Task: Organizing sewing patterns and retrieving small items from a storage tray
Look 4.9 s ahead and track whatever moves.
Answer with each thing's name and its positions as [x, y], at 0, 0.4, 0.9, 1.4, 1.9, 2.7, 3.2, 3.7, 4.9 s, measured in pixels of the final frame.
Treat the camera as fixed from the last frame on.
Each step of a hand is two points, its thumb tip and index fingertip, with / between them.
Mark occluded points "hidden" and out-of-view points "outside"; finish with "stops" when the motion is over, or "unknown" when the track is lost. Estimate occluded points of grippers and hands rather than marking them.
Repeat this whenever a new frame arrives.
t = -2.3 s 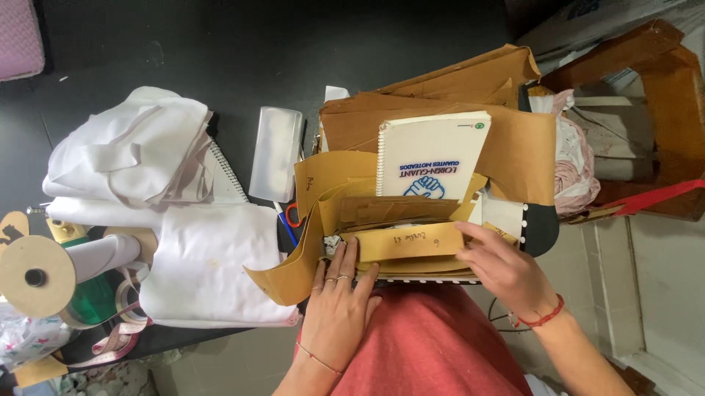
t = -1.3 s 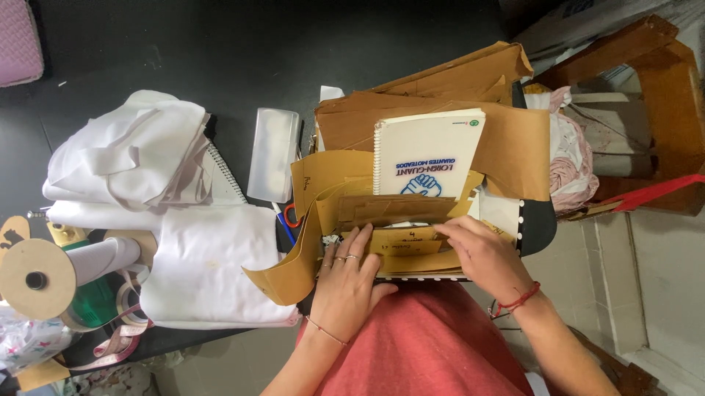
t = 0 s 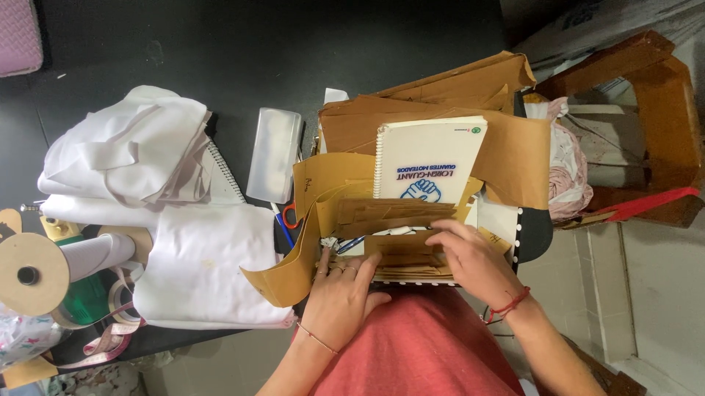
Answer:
white spiral notebook with blue logo: [425, 176] [425, 176] [425, 176] [425, 176] [425, 176] [427, 174] [410, 199] [700, 186] [553, 226]
small tan pattern strip: hidden hidden hidden hidden [440, 186] [419, 212] [419, 212] [419, 212] hidden
stack of yellow and brown paper patterns: [402, 247] [402, 246] [409, 235] [413, 239] [412, 251] [413, 251] [412, 254] [424, 252] [404, 253]
left hand: [390, 298]/[375, 256] [392, 296]/[378, 258] [387, 261]/[397, 239] [374, 262]/[383, 199] [365, 242]/[380, 231] [362, 240]/[374, 235] [359, 248]/[375, 242] [394, 265]/[380, 245] [379, 267]/[374, 243]
right hand: [448, 248]/[430, 245] [444, 233]/[440, 211] [431, 256]/[418, 252] [454, 226]/[455, 207] [474, 215]/[479, 206] [451, 206]/[478, 175] [449, 206]/[459, 210] outside [421, 228]/[418, 203]

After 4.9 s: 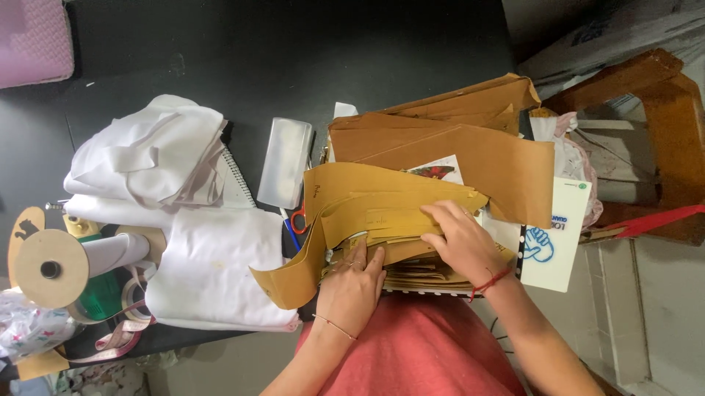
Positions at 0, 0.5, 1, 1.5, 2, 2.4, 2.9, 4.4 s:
bunch of yellow collar pattern strips: [399, 224] [399, 224] [393, 228] [393, 219] [389, 232] [397, 238] [395, 245] [390, 247]
stack of yellow and brown paper patterns: [408, 260] [405, 261] [403, 261] [400, 258] [416, 308] stops
left hand: [382, 273]/[379, 250] [382, 274]/[379, 253] [383, 271]/[378, 256] [400, 275]/[377, 236] [411, 248]/[403, 232] [384, 240]/[392, 241] [409, 254]/[392, 239] [404, 261]/[382, 257]
right hand: [425, 236]/[422, 211] [419, 239]/[420, 227] [416, 222]/[416, 219] [428, 226]/[420, 218] [432, 240]/[431, 228] [430, 230]/[431, 226] [408, 250]/[412, 230] [483, 235]/[471, 219]

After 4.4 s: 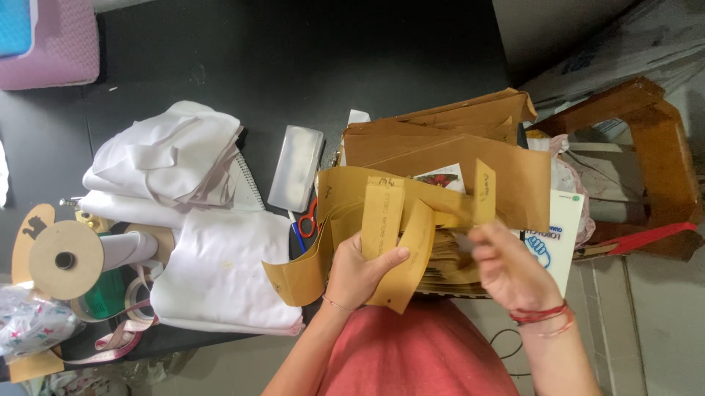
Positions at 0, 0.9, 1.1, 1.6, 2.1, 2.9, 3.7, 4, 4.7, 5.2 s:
bunch of yellow collar pattern strips: [399, 242] [410, 250] [411, 246] [417, 239] [420, 236] [419, 243] [390, 236] [440, 246] [435, 244] [391, 240]
left hand: [413, 254]/[392, 251] [401, 235]/[407, 242] [400, 235]/[406, 239] [407, 244]/[405, 239] [410, 243]/[407, 237] [417, 250]/[403, 238] [387, 233]/[393, 234] [375, 229]/[386, 223] [399, 243]/[390, 227] [397, 237]/[379, 220]
right hand: [486, 233]/[475, 220] [426, 255]/[418, 229] [428, 252]/[420, 238] [458, 234]/[455, 218] [443, 239]/[445, 224] [425, 247]/[436, 224] [464, 254]/[462, 248] [465, 270]/[459, 271] [462, 248]/[461, 227] [477, 235]/[467, 220]

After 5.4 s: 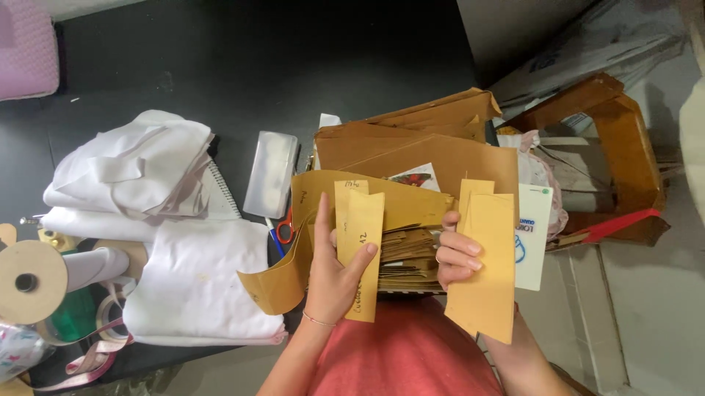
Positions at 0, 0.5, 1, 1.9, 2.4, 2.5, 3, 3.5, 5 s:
bunch of yellow collar pattern strips: [369, 249] [407, 245] [392, 241] [398, 252] [394, 256] [394, 256] [398, 260] [412, 254] [521, 229]
stack of yellow and brown paper patterns: [408, 262] [408, 262] [408, 262] [408, 262] [408, 262] [408, 262] [408, 262] [408, 262] [392, 256]
left hand: [372, 243]/[328, 195] [399, 262]/[391, 255] [377, 252]/[367, 251] [368, 252]/[376, 221] [384, 253]/[329, 197] [385, 251]/[332, 199] [386, 261]/[387, 234] [403, 261]/[406, 238] [341, 258]/[347, 223]
right hand: [485, 220]/[454, 208] [425, 240]/[421, 222] [479, 235]/[456, 221] [426, 235]/[415, 233] [409, 243]/[403, 232] [408, 240]/[407, 225] [425, 252]/[414, 242] [409, 270]/[405, 252] [428, 237]/[419, 224]

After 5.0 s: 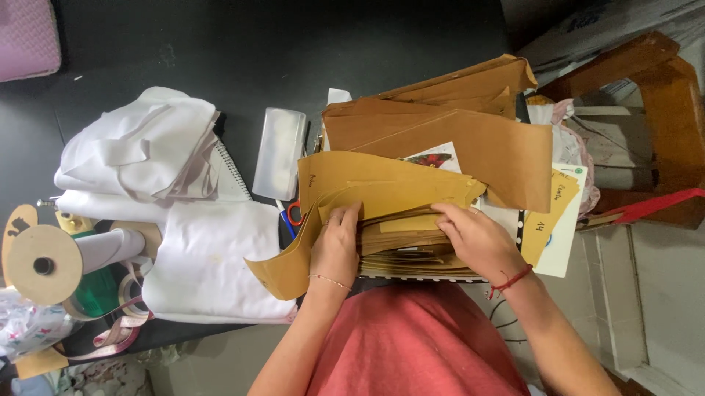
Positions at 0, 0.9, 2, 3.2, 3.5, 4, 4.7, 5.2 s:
long curled yellow pattern piece: [295, 260] [295, 260] [295, 258] [297, 259] [300, 255] [302, 257] [301, 269] [308, 276]
wide wavy yellow pattern piece: [361, 172] [361, 172] [361, 172] [367, 182] [367, 178] [364, 179] [360, 197] [354, 227]
left hand: [352, 242]/[358, 205] [387, 269]/[382, 242] [367, 226]/[370, 191] [382, 260]/[389, 250] [388, 233]/[397, 221] [374, 257]/[376, 263] [374, 256]/[372, 259] [396, 255]/[401, 258]
right hand: [445, 222]/[436, 207] [432, 224]/[432, 208] [449, 211]/[449, 181] [438, 211]/[434, 192] [437, 215]/[439, 214] [412, 210]/[408, 181] [419, 204]/[419, 175] [429, 251]/[423, 253]

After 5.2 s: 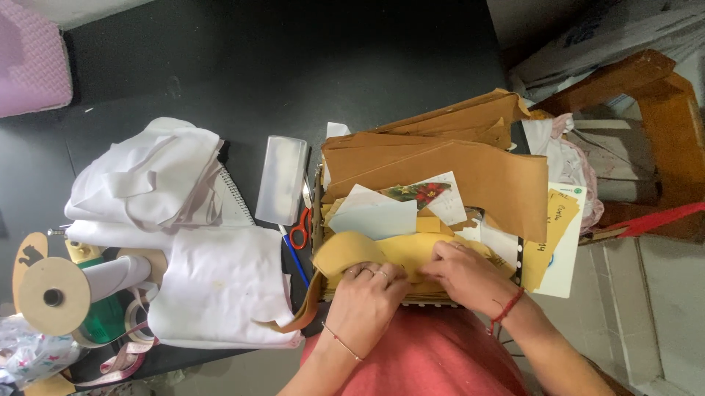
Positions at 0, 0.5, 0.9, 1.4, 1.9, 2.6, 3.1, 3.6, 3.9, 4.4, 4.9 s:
yellow rectangular pattern strip: [432, 225] [428, 224] [454, 210] [439, 251] [406, 268] hidden hidden hidden hidden hidden hidden
stack of yellow and brown paper patterns: [408, 264] [413, 268] [422, 276] [429, 293] [406, 276] [415, 254] [409, 249] [413, 248] [415, 253] [416, 257] [412, 260]
long curled yellow pattern piece: [308, 305] [310, 298] [295, 323] [301, 299] [301, 299] [296, 283] stops
wide wavy yellow pattern piece: [355, 251] [327, 207] [327, 209] [370, 186] stops
left hand: [395, 285]/[401, 288] [381, 223]/[385, 215] [373, 248]/[377, 225] [377, 259]/[395, 243] [401, 309]/[389, 311] [365, 262]/[374, 263] [372, 261]/[374, 261] [375, 269]/[373, 273] [379, 273]/[369, 275] [374, 275]/[369, 280] [381, 287]/[366, 276]
right hand: [429, 277]/[423, 279] [433, 236]/[435, 216] [496, 219]/[496, 216] [504, 259]/[492, 279] [454, 255]/[450, 243] [455, 268]/[451, 266] [444, 273]/[434, 257] [449, 285]/[442, 273] [457, 294]/[444, 294] [463, 291]/[450, 293] [450, 291]/[450, 288]

